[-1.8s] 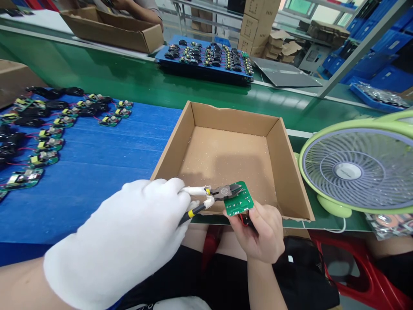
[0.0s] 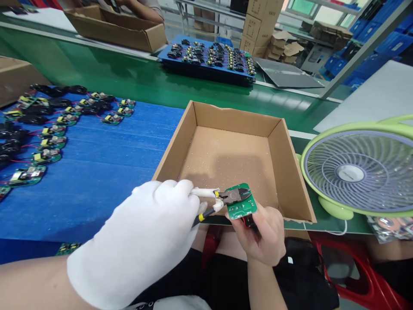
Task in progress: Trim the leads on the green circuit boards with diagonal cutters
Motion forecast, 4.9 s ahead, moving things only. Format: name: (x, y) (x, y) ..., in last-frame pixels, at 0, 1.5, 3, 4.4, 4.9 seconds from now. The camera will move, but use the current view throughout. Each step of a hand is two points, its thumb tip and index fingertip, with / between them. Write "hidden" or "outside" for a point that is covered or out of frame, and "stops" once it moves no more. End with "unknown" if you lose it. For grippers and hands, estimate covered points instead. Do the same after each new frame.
left hand: (173, 204)/(188, 212) (179, 197)/(188, 213) (179, 204)/(191, 217) (175, 194)/(185, 213) (177, 194)/(187, 211)
right hand: (237, 212)/(245, 206) (237, 213)/(248, 208) (236, 214)/(243, 215) (238, 214)/(248, 217) (236, 216)/(244, 219)

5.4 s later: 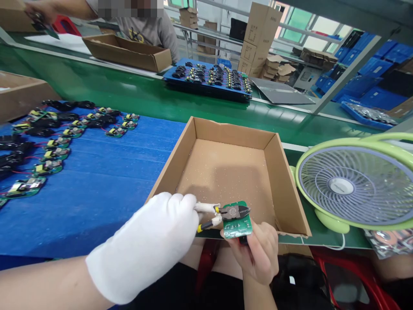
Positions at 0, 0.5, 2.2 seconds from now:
diagonal cutters with yellow-black handles: (217, 215) (217, 209) (211, 187)
green circuit board with wired black plug: (237, 220) (236, 215) (235, 204)
left hand: (176, 206)/(182, 229) (178, 206)/(185, 223) (200, 202)/(197, 205)
right hand: (232, 230)/(238, 233) (232, 226)/(244, 221) (231, 211)/(246, 204)

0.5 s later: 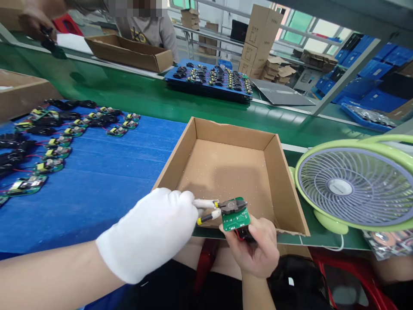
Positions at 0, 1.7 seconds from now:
diagonal cutters with yellow-black handles: (217, 208) (211, 187)
green circuit board with wired black plug: (235, 214) (235, 204)
left hand: (178, 205)/(185, 222) (199, 201)/(197, 205)
right hand: (232, 226)/(243, 221) (230, 210)/(246, 204)

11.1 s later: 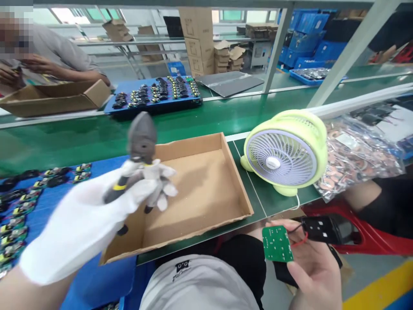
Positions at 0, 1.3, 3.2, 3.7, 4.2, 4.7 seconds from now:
diagonal cutters with yellow-black handles: (137, 164) (178, 161) hidden (198, 197) (197, 199) (192, 200)
green circuit board with wired black plug: (277, 244) (228, 207) (220, 192) (215, 194) (216, 196) (210, 196)
left hand: (176, 177)/(167, 190) (177, 172)/(168, 182) unknown
right hand: (282, 252)/(287, 230) (232, 215)/(236, 191) (219, 197)/(230, 183) (213, 201)/(223, 189) (211, 204)/(222, 192) (208, 205)/(217, 190)

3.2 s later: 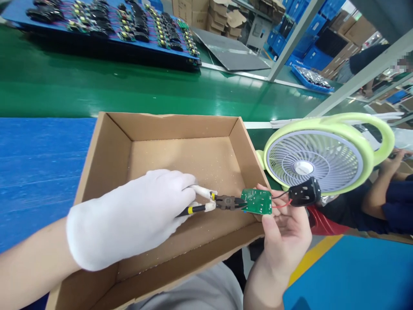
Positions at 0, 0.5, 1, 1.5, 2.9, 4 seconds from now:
diagonal cutters with yellow-black handles: hidden (212, 201) (210, 203) (206, 206) (206, 207) (213, 219)
green circuit board with wired black plug: (257, 202) (253, 205) (251, 207) (245, 206) (248, 207) (254, 218)
right hand: (257, 208)/(273, 192) (249, 215)/(270, 201) (241, 217)/(265, 203) (237, 217)/(261, 203) (245, 216)/(261, 199) (254, 231)/(268, 201)

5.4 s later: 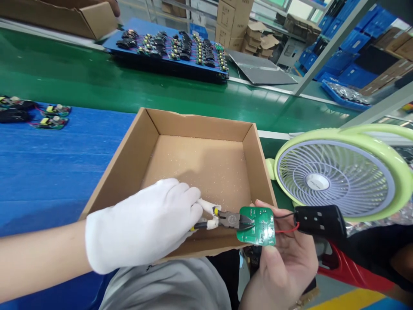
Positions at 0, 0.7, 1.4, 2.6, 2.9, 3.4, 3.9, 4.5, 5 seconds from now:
diagonal cutters with yellow-black handles: (214, 217) (213, 213) (213, 205) (212, 209) (212, 208) (214, 206) (213, 207) (211, 209) (212, 198)
green circuit board with wired black plug: (257, 226) (253, 218) (250, 212) stops
left hand: (182, 211)/(186, 225) (191, 207)/(186, 219) (188, 201)/(193, 207) (181, 203)/(186, 215) (183, 205)/(186, 214) (187, 202)/(186, 214) (184, 198)/(190, 211) (180, 204)/(183, 217) (186, 197)/(199, 203)
right hand: (259, 237)/(271, 213) (255, 225)/(268, 205) (243, 223)/(270, 204) (241, 226)/(259, 210) (241, 224)/(262, 207) (243, 223)/(263, 206) (243, 222)/(261, 210) (241, 228)/(262, 210) (243, 223)/(262, 207)

